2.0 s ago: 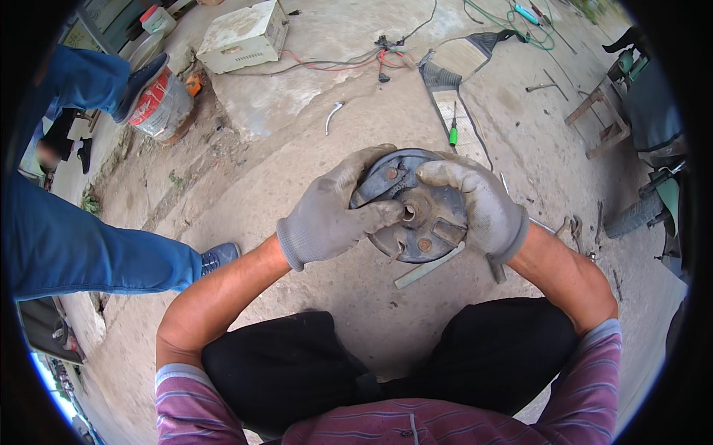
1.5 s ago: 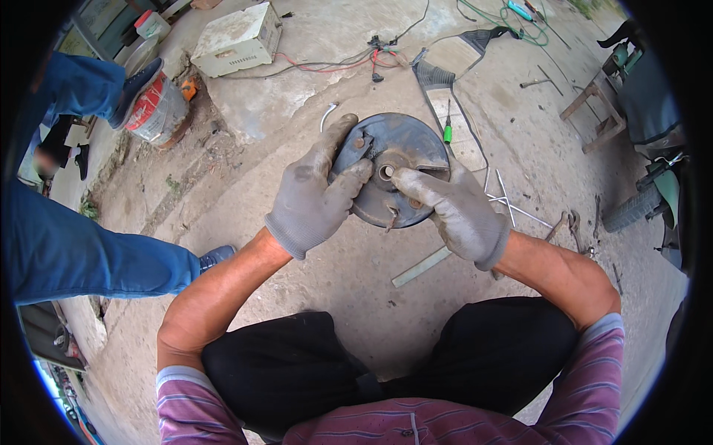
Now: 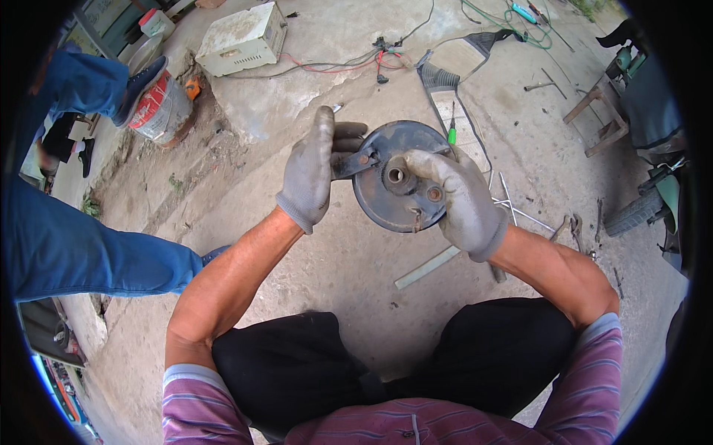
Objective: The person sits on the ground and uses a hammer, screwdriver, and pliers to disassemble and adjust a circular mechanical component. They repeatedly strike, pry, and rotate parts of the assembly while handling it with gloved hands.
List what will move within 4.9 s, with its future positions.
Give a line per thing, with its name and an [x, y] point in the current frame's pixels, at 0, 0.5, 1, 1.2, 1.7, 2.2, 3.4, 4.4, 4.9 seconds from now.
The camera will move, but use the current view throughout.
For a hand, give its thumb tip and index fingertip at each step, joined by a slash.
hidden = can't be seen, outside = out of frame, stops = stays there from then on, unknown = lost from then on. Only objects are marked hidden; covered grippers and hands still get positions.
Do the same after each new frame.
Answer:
round metal drum brake plate with lever arm: [403, 177] [411, 170] [416, 167] [409, 172] [412, 163] [413, 175] [413, 171] [417, 169] [415, 163]
left hand: [324, 110]/[364, 136] [331, 116]/[371, 140] [340, 128]/[380, 151] [305, 103]/[354, 120] [351, 115]/[374, 121] [366, 133]/[381, 130] [319, 96]/[360, 110] [344, 119]/[382, 137] [322, 104]/[367, 115]
right hand: [418, 154]/[406, 154] [421, 150]/[412, 147] [424, 146]/[414, 143] [420, 152]/[411, 147] [424, 144]/[413, 141] [427, 156]/[408, 154] [426, 147]/[409, 151] [432, 146]/[420, 143] [422, 145]/[416, 142]

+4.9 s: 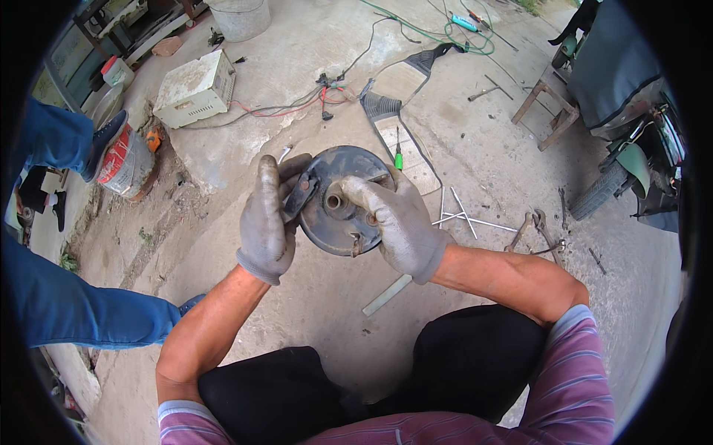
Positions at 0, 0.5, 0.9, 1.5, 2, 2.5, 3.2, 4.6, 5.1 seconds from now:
round metal drum brake plate with lever arm: [344, 200] [336, 213] [342, 203] [343, 206] [344, 206] [354, 205] [347, 208] [341, 202] [348, 199]
left hand: [252, 161]/[298, 161] [242, 154]/[294, 159] [260, 160]/[303, 161] [243, 155]/[291, 152] [243, 156]/[293, 155] [266, 173]/[310, 167] [234, 141]/[289, 143] [232, 121]/[295, 145] [224, 129]/[288, 137]
right hand: [342, 185]/[343, 181] [341, 191]/[340, 185] [346, 182]/[345, 178] [347, 188]/[346, 185] [354, 184]/[348, 181] [360, 184]/[353, 177] [357, 191]/[349, 183] [351, 183]/[340, 181] [355, 183]/[344, 179]

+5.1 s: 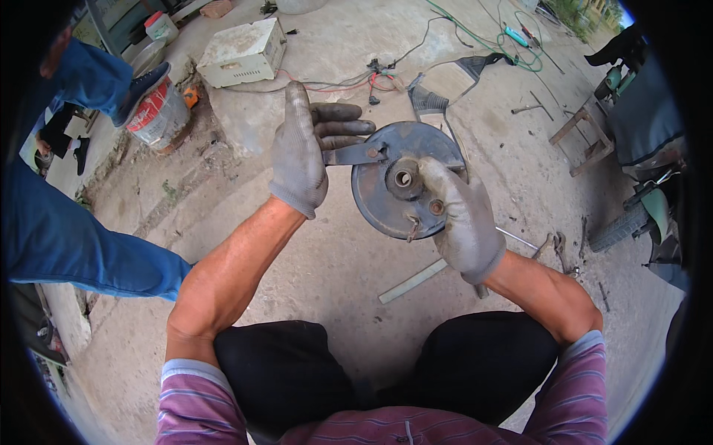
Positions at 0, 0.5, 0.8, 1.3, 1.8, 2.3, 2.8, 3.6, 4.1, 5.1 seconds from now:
round metal drum brake plate with lever arm: [407, 180] [403, 176] [405, 167] [418, 177] [413, 198] [409, 195] [405, 213] [410, 228] [409, 244] [410, 256]
left hand: [295, 87]/[353, 110] [309, 95]/[364, 119] [366, 133]/[372, 123] [396, 208]/[387, 150] [362, 208]/[373, 179] [345, 187]/[362, 149] [351, 201]/[375, 161] [363, 219]/[380, 175] [368, 220]/[377, 188] [364, 189]/[375, 191]
right hand: [419, 165]/[406, 160] [418, 160]/[406, 153] [416, 156]/[407, 148] [415, 204]/[435, 149] [409, 232]/[418, 166] [420, 229]/[419, 154] [423, 198]/[410, 180] [419, 223]/[404, 192] [422, 234]/[402, 208] [426, 225]/[399, 220]

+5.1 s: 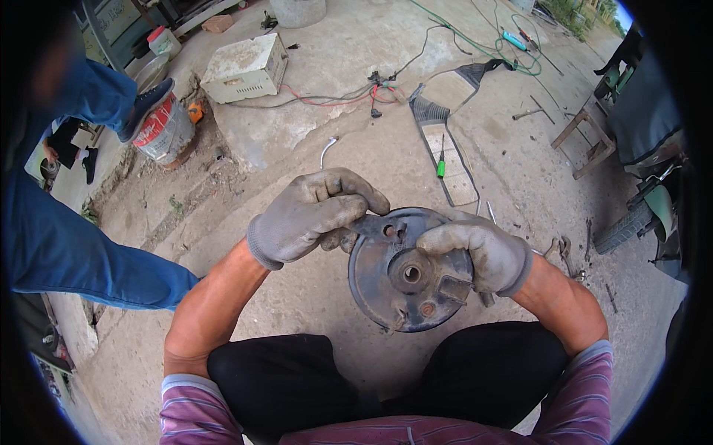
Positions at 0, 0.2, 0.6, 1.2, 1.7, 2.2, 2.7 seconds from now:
round metal drum brake plate with lever arm: [410, 269] [412, 264] [411, 265] [406, 256] [423, 217] [426, 202] [422, 199]
left hand: [363, 206]/[375, 207] [367, 213]/[375, 210] [375, 256]/[393, 221] [388, 242]/[392, 202] [382, 233]/[384, 200] [397, 212]/[387, 183] [398, 210]/[382, 190]
right hand: [424, 239]/[398, 234] [426, 241]/[401, 232] [418, 240]/[401, 232] [418, 233]/[397, 220] [422, 234]/[427, 174] [430, 222]/[436, 162] [426, 222]/[429, 166]

